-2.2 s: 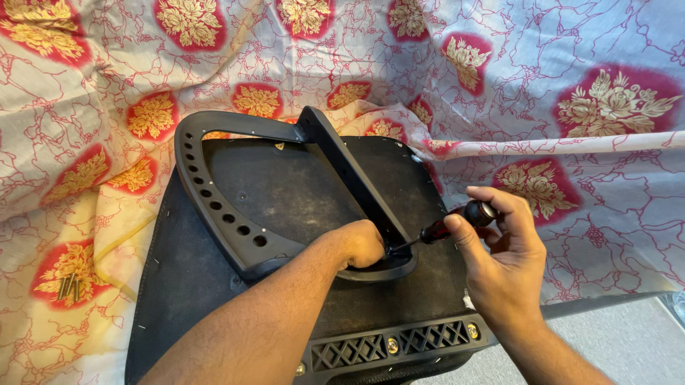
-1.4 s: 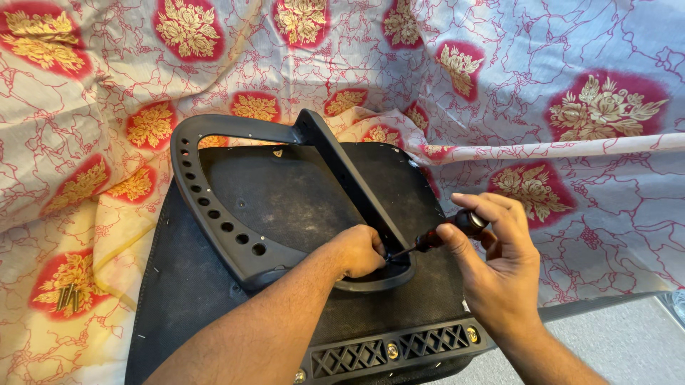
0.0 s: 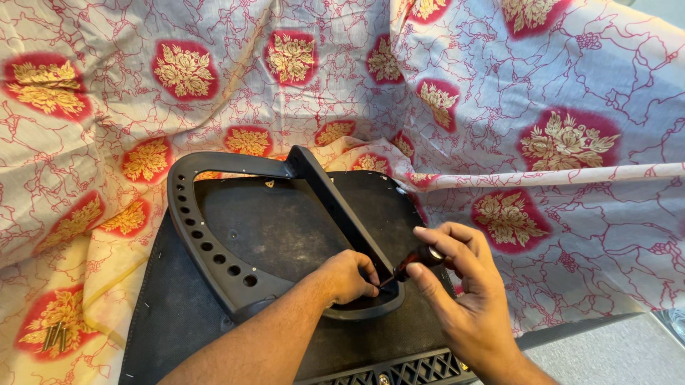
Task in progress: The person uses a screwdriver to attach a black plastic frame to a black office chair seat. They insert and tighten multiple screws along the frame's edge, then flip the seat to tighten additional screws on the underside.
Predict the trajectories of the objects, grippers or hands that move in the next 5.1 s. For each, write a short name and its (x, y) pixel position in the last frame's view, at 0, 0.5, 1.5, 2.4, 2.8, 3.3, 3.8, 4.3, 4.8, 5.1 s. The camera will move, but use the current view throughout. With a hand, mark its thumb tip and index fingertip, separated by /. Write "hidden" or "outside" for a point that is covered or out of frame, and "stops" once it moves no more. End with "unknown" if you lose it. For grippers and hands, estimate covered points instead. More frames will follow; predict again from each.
red and black screwdriver: (411, 265) (408, 264) (414, 260) (418, 269) (415, 266) (419, 260) (453, 296) (414, 298) (418, 300) (421, 300)
left hand: (377, 296)/(375, 286) (378, 296)/(374, 287) (370, 296)/(370, 285) (360, 297)/(368, 285) (371, 304)/(372, 292) (364, 303)/(369, 296) (377, 284)/(362, 283) (88, 260)/(79, 261) (41, 346)/(40, 337) (33, 348)/(29, 339)
right hand: (412, 270)/(418, 230) (417, 264)/(426, 232) (425, 250)/(431, 218) (434, 263)/(431, 224) (431, 261)/(440, 223) (438, 250)/(455, 208) (420, 265)/(421, 243) (385, 296)/(394, 282) (382, 292)/(392, 283) (387, 294)/(393, 283)

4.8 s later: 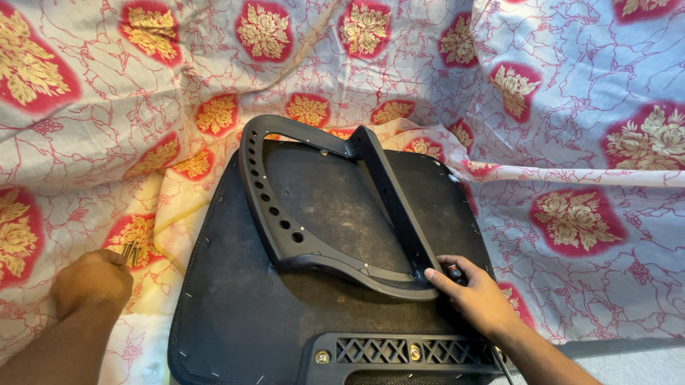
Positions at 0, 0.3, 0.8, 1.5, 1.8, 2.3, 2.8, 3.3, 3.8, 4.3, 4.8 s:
red and black screwdriver: (462, 284) (465, 285) (460, 284) (478, 302) (493, 296) (486, 237) (477, 249) (457, 251) (444, 248) (439, 249) (437, 251)
left hand: (121, 268)/(121, 261) (115, 269)/(113, 260) (239, 206)/(218, 204) (299, 270)/(249, 231) (322, 312)/(245, 260) (393, 279)/(386, 273) (391, 282)/(393, 277) (391, 283)/(393, 277) stops
right hand: (426, 270)/(436, 265) (431, 274)/(436, 265) (427, 273)/(434, 265) (441, 270)/(443, 264) (451, 256)/(453, 252) (509, 206)/(506, 181) (507, 233)/(519, 210) (474, 240)/(488, 216) (452, 235)/(473, 212) (450, 242)/(465, 206) (441, 246)/(463, 212)

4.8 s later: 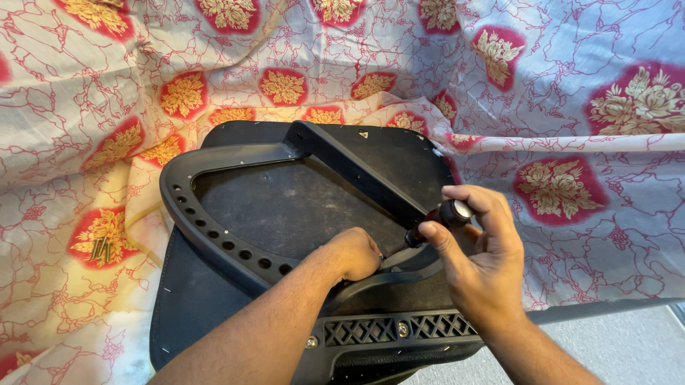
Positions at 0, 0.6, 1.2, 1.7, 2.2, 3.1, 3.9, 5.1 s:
red and black screwdriver: (422, 231) (427, 229) (431, 231) (427, 228) (422, 228) (426, 227) (431, 226) (443, 224)
right hand: (426, 225)/(448, 190) (439, 222)/(468, 181) (442, 220)/(454, 185) (445, 222)/(450, 187) (426, 221)/(436, 184) (430, 215)/(445, 169) (446, 223)/(470, 173) (457, 220)/(475, 177)

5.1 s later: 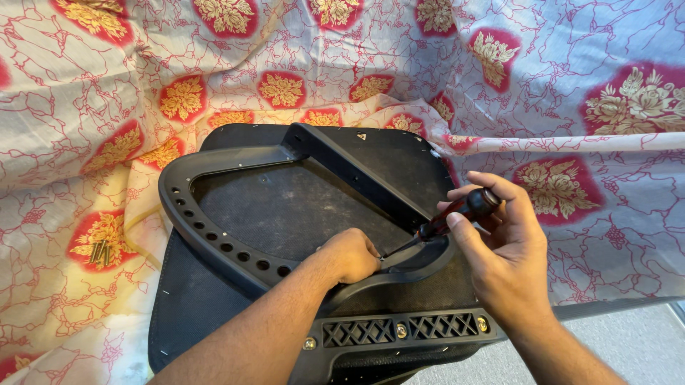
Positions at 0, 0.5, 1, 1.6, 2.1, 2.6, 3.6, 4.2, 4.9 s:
black plastic armrest frame: (360, 176) (361, 178) (366, 182) (367, 183) (365, 184) (364, 181) (361, 182) (354, 172) (345, 162)
red and black screwdriver: (439, 225) (510, 235) (479, 283) (473, 285) (472, 280) (469, 275) (470, 280) (462, 267) (453, 267)
left hand: (378, 266)/(377, 261) (377, 265)/(382, 250) (383, 267)/(382, 261) (382, 260)/(371, 256) (239, 186)/(236, 193) (91, 279)/(87, 286) (187, 207)/(176, 213) (233, 267)/(163, 255) (331, 302)/(307, 270)
right hand: (453, 220)/(470, 177) (536, 198)/(579, 161) (444, 249)/(454, 232) (440, 244)/(444, 240) (439, 245)/(444, 242) (438, 242)/(443, 240) (438, 241)/(441, 241) (446, 219)/(452, 206) (432, 214)/(437, 211)

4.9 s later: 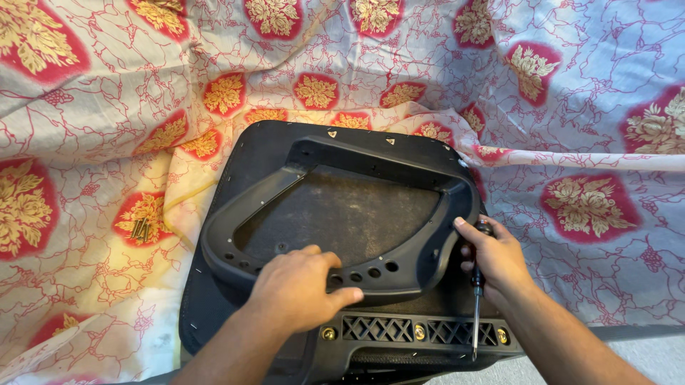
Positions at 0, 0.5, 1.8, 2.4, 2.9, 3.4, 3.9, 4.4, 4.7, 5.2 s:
red and black screwdriver: (478, 276) (476, 197) (422, 205) (423, 209) stops
left hand: (357, 296)/(335, 265) (387, 261)/(388, 259) stops
right hand: (459, 221)/(464, 220) (516, 168)/(524, 144) (433, 188)/(454, 149) (432, 192)/(441, 156) (432, 195)/(444, 161) (427, 194)/(439, 158) (437, 188)/(451, 154) (436, 188)/(442, 155) (430, 192)/(442, 154) (439, 190)/(447, 154)

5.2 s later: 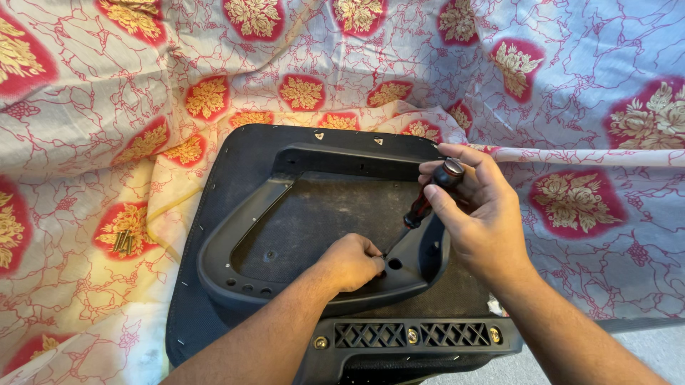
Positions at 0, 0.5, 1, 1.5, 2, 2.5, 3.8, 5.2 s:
red and black screwdriver: (418, 211) (421, 213) (412, 211) (413, 212) (415, 209) (419, 213) (484, 279) (483, 279)
left hand: (379, 266)/(378, 262) (379, 265)/(378, 263) (380, 265)/(379, 262) (379, 266)/(378, 262) (380, 265)/(378, 262) (380, 265)/(379, 262) (304, 208)/(301, 202) (230, 231)/(215, 235)
right hand: (431, 191)/(437, 153) (430, 187)/(432, 152) (419, 188)/(423, 156) (423, 194)/(419, 157) (430, 188)/(431, 153) (428, 198)/(433, 159) (441, 236)/(458, 210) (441, 233)/(463, 204)

